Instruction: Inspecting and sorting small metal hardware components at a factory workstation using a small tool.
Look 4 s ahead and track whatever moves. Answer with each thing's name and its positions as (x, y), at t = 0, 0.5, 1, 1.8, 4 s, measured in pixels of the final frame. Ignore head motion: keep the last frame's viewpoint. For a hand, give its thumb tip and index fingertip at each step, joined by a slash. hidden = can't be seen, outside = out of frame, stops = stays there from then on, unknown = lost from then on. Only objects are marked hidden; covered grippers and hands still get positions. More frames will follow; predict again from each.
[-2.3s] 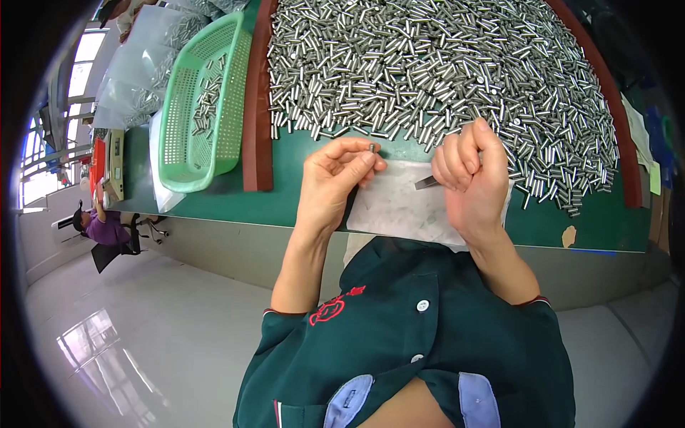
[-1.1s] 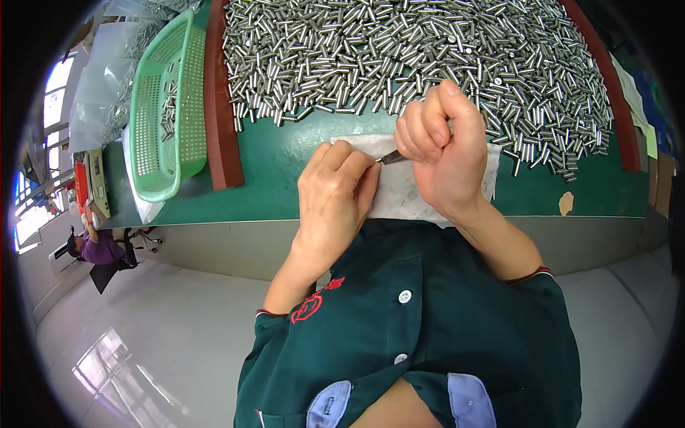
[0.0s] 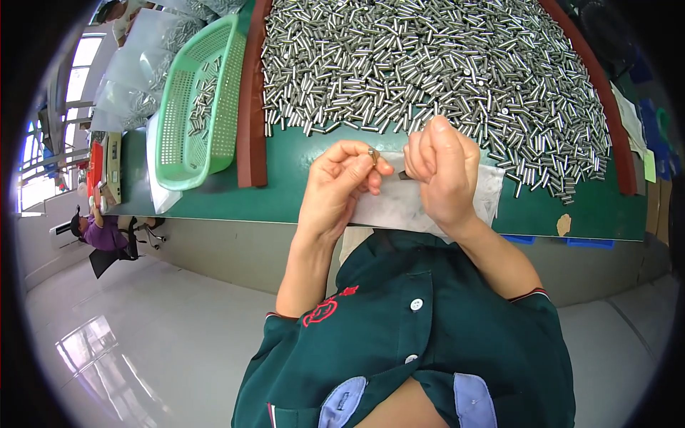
left hand: (365, 157)/(371, 157) (328, 136)/(344, 148) (337, 111)/(336, 105) (322, 113)/(331, 105) (341, 125)/(359, 118)

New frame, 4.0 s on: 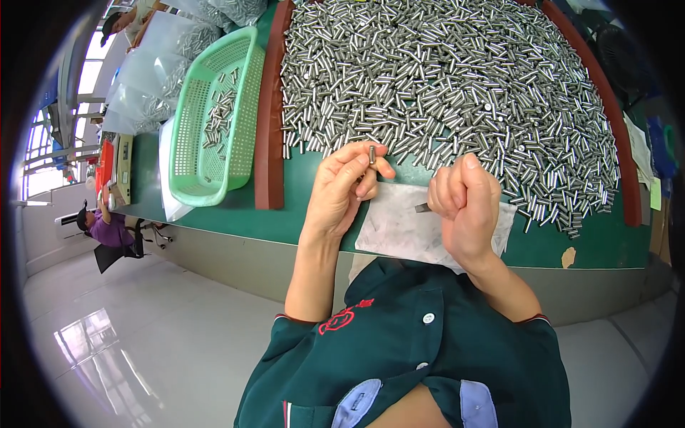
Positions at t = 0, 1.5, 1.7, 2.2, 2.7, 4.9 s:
small steel pin: (372, 155) (408, 207) (407, 205) hidden hidden hidden
handful of steel pins: hidden hidden hidden (352, 195) hidden (333, 174)
left hand: (363, 157)/(380, 150) (398, 211)/(391, 214) (400, 209)/(391, 212) (339, 173)/(358, 179) (367, 165)/(367, 159) (352, 163)/(353, 156)
right hand: (466, 158)/(460, 203) (474, 158)/(463, 203) (462, 159)/(451, 204) (483, 158)/(471, 202) stops

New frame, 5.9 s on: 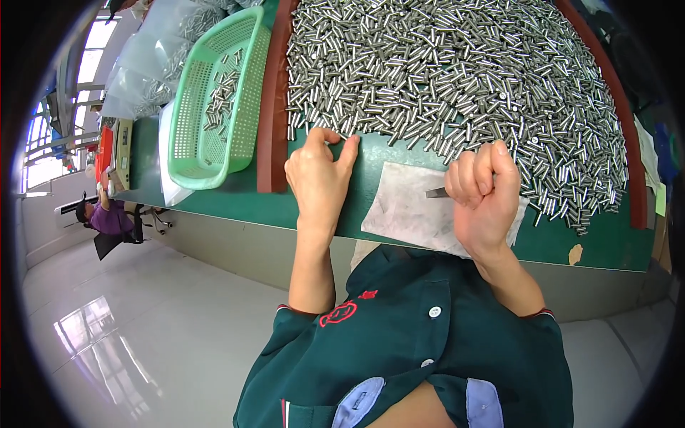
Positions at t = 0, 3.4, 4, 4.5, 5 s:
small steel pin: hidden (387, 177) (420, 195) stops
left hand: (349, 139)/(329, 145) (380, 180)/(377, 179) (410, 201)/(404, 201) stops
right hand: (496, 145)/(484, 189) (503, 144)/(489, 189) (502, 145)/(489, 191) (497, 145)/(485, 191) (478, 150)/(465, 198)

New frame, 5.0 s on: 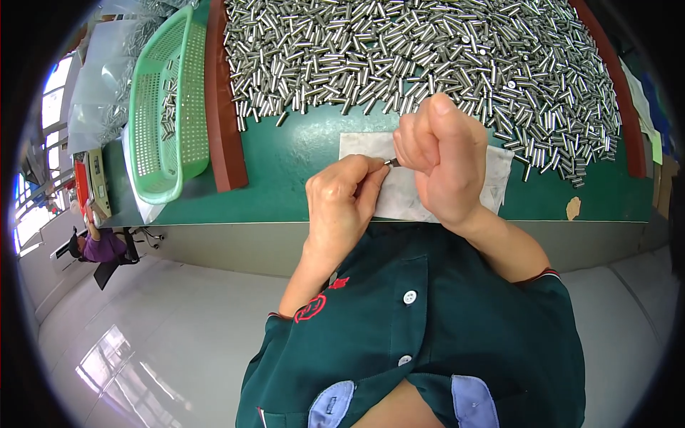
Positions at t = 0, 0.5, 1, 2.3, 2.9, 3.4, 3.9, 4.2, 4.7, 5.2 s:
flat metal scraper tool: (395, 163) (403, 156) (400, 157) (411, 144) (415, 143) (408, 151) (403, 157) stops
small steel pin: (386, 163) (348, 161) hidden hidden hidden hidden hidden hidden hidden hidden
handful of steel pins: hidden (324, 170) (280, 161) (227, 286) (233, 277) (199, 260) hidden hidden hidden hidden
left hand: (377, 172)/(370, 174) (343, 164)/(348, 157) (262, 137)/(292, 141) (212, 287)/(211, 276) (212, 281)/(217, 262) (181, 268)/(175, 250) (115, 188)/(105, 180) (266, 134)/(259, 132) (283, 134)/(276, 135) (289, 129)/(290, 113)
right hand: (441, 99)/(435, 158) (481, 94)/(473, 151) (474, 91)/(467, 148) (470, 71)/(480, 128) (469, 72)/(483, 128) (477, 76)/(478, 134) (484, 89)/(474, 146) (479, 92)/(470, 148) stops

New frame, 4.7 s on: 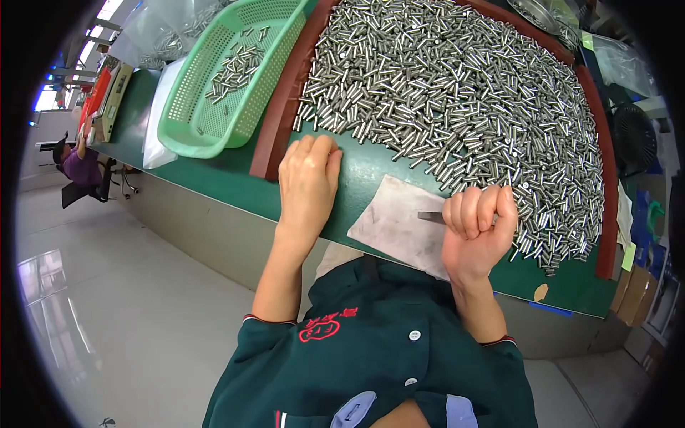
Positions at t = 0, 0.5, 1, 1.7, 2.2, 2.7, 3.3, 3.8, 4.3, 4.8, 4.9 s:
small steel pin: hidden hidden hidden (375, 183) (410, 216) (409, 218) (407, 209) hidden hidden hidden hidden
small steel pin: hidden hidden hidden hidden hidden hidden hidden hidden (399, 155) (379, 157) hidden
left hand: (331, 153)/(326, 151) (340, 152)/(348, 139) (340, 149)/(346, 141) (369, 187)/(369, 182) (398, 220)/(396, 218) (397, 220)/(395, 218) (396, 211)/(395, 206) (378, 166)/(384, 176) (392, 160)/(388, 156) (377, 151)/(386, 156) (383, 150)/(388, 155)
right hand: (504, 188)/(486, 226) (507, 190)/(487, 227) (505, 188)/(484, 226) (509, 191)/(487, 230) (497, 185)/(475, 225) (497, 186)/(474, 226) (488, 187)/(468, 226) stops

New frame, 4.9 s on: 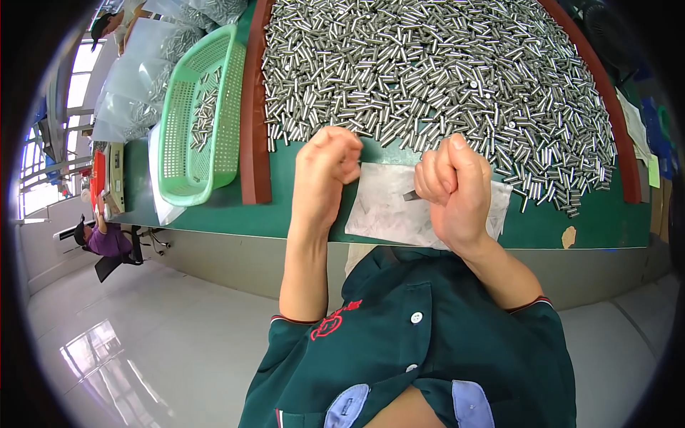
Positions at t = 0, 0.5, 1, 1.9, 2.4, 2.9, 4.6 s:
small steel pin: hidden (386, 148) (366, 149) hidden hidden hidden hidden
left hand: (344, 143)/(351, 145) (377, 150)/(376, 150) (359, 149)/(369, 141) (371, 137)/(371, 134) (335, 130)/(339, 129) (322, 115)/(340, 127) (315, 103)/(337, 108)

